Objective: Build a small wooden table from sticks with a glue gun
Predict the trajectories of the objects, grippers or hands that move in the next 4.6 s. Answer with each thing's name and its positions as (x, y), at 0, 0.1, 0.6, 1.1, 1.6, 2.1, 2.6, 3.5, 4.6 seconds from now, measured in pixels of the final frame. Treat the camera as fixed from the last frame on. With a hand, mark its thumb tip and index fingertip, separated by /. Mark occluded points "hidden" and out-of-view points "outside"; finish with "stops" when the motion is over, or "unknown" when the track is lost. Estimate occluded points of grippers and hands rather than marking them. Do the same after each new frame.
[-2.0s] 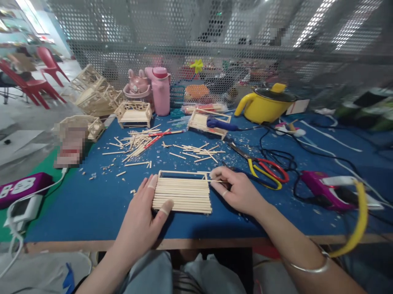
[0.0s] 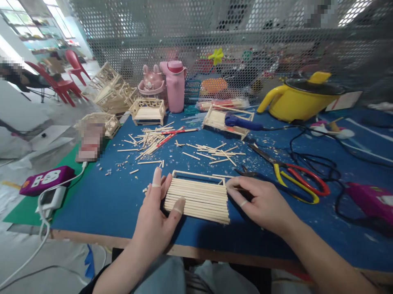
thin wooden stick: (200, 183) (200, 183) (204, 175) (222, 202) (221, 184) (299, 228) (363, 262) (263, 180) (272, 197)
blue-handled cutting pliers: (249, 174) (249, 174) (249, 174) (249, 174) (258, 185) (302, 181) (360, 218) (252, 200) (259, 215)
left hand: (178, 199)/(157, 167) (178, 199)/(159, 168) (180, 203)/(160, 171) (214, 211)/(212, 219) (197, 195)/(196, 210) (256, 229)/(252, 262) (309, 257)/(294, 287) (241, 194)/(233, 220) (245, 211)/(229, 223)
right hand: (229, 188)/(226, 192) (230, 188)/(226, 192) (241, 183)/(238, 188) (234, 218)/(225, 216) (251, 201)/(264, 207) unknown

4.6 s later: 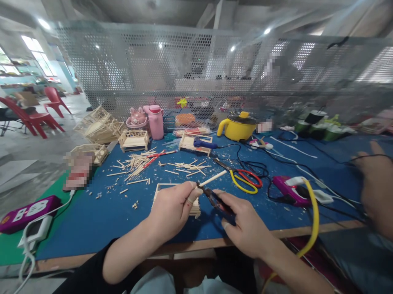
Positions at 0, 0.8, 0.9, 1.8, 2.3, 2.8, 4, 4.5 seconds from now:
thin wooden stick: (209, 180) (204, 197) (205, 194) (184, 190) (180, 190) (176, 193) stops
blue-handled cutting pliers: (218, 203) (222, 213) (224, 210) (212, 179) stops
left hand: (197, 190)/(192, 201) (205, 198)/(205, 208) (201, 198)/(203, 207) (167, 197)/(176, 187) (146, 191)/(147, 184) (159, 199)/(158, 184) (160, 197)/(155, 187) (156, 204)/(155, 193)
right hand: (226, 218)/(207, 196) (229, 246)/(212, 229) (229, 247)/(211, 227) (193, 195)/(188, 188) (196, 184)/(195, 189) (192, 186)/(190, 190) (197, 189)/(191, 191) (194, 194)/(190, 188)

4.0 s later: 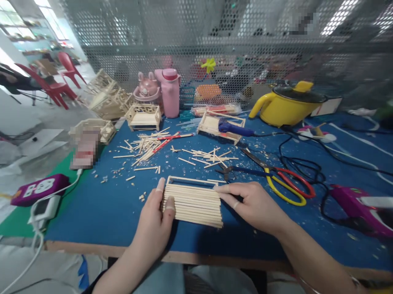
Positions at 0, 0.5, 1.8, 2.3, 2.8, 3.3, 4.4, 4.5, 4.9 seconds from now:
left hand: (171, 196)/(165, 180) (165, 204)/(165, 187) (202, 215)/(198, 192) (163, 209)/(162, 186) (166, 209)/(173, 190) (167, 211)/(172, 190) (165, 209)/(141, 181) (164, 210)/(145, 182) (166, 211)/(165, 188)
right hand: (221, 193)/(211, 192) (215, 199)/(210, 189) (215, 209)/(203, 193) (210, 208)/(199, 194) (211, 206)/(210, 188) (212, 205)/(224, 183) (210, 206)/(213, 185) (210, 205)/(223, 181) (218, 215)/(244, 188)

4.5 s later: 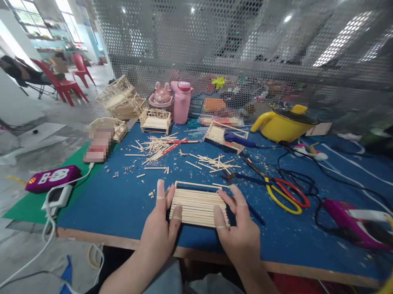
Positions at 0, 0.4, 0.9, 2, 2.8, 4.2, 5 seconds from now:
left hand: (176, 207)/(160, 179) (177, 208)/(177, 187) (172, 212)/(179, 194) (212, 221)/(205, 196) (208, 219)/(208, 196) (227, 244)/(214, 202) (198, 193)/(201, 183)
right hand: (218, 205)/(230, 184) (225, 215)/(251, 190) (221, 216)/(210, 199) (277, 198)/(290, 225) (246, 135)/(234, 124) outside/(195, 209) (257, 148)/(249, 149)

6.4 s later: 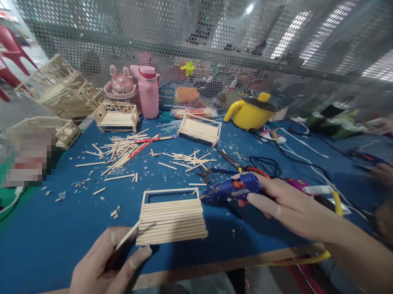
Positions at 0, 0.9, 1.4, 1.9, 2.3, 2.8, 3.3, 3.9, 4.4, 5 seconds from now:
thin wooden stick: (128, 235) (139, 235) (146, 233) (146, 232) (147, 231) (151, 234) (157, 239) (180, 199) (169, 198) (171, 201)
blue hot glue gun: (235, 189) (238, 185) (177, 183) (178, 181) (184, 182) (215, 125) (207, 129) stops
left hand: (149, 250)/(139, 237) (147, 247)/(144, 234) (146, 241)/(144, 231) stops
right hand: (245, 196)/(237, 197) (245, 192)/(238, 190) (178, 189)/(177, 189) (178, 186)/(174, 186) (187, 188)/(181, 184) (218, 128)/(212, 121) (201, 188)/(189, 171) (211, 197)/(207, 199) (199, 193)/(196, 196) (211, 201)/(200, 190)

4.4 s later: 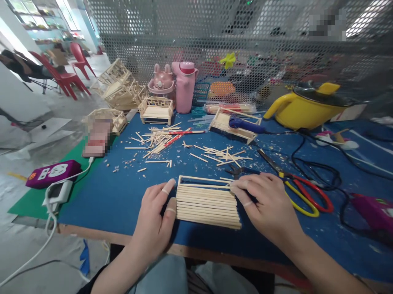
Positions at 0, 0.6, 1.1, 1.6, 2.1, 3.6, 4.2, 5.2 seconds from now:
left hand: (170, 200)/(175, 180) (170, 202)/(180, 181) (175, 200)/(177, 182) (175, 200)/(179, 184) (173, 201)/(177, 184) (189, 210)/(177, 185) (190, 209)/(183, 188) (189, 210)/(179, 185)
right hand: (236, 186)/(232, 190) (249, 197)/(236, 185) (241, 207)/(234, 191) (238, 204)/(230, 192) (222, 222)/(225, 191) (225, 216)/(237, 189) (223, 216)/(235, 189) (216, 217)/(234, 187)

